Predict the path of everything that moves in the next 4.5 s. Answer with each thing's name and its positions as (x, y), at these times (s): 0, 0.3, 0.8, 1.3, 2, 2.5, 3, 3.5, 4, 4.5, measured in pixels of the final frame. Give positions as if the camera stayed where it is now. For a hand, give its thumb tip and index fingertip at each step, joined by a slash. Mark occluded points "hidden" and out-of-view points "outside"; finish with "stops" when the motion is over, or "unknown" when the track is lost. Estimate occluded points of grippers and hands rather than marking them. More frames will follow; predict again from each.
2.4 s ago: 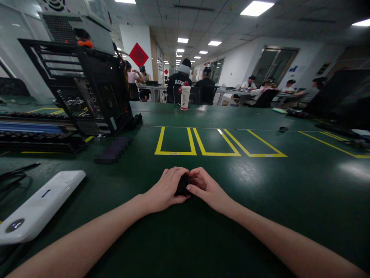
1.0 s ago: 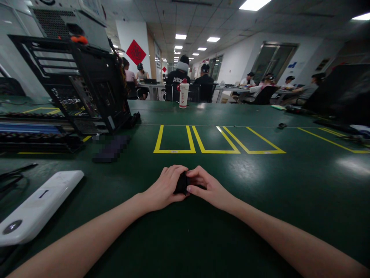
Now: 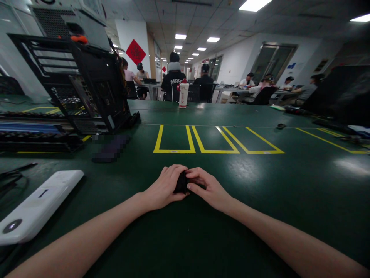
right hand: (189, 187)/(186, 180) (187, 185)/(185, 176) (187, 184)/(184, 175) (188, 188)/(185, 175) (183, 184)/(184, 176) (185, 180)/(182, 175) stops

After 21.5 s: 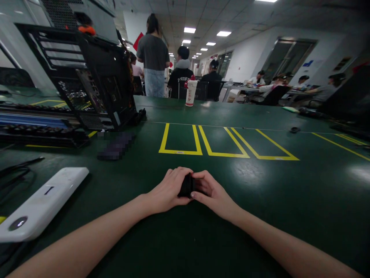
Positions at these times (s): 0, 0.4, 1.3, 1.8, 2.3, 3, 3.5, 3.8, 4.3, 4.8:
right hand: (193, 195)/(190, 180) (192, 192)/(190, 176) (195, 198)/(191, 181) (195, 196)/(191, 181) (194, 197)/(191, 180) (194, 194)/(192, 182) (194, 189)/(194, 178) (189, 189)/(191, 179) stops

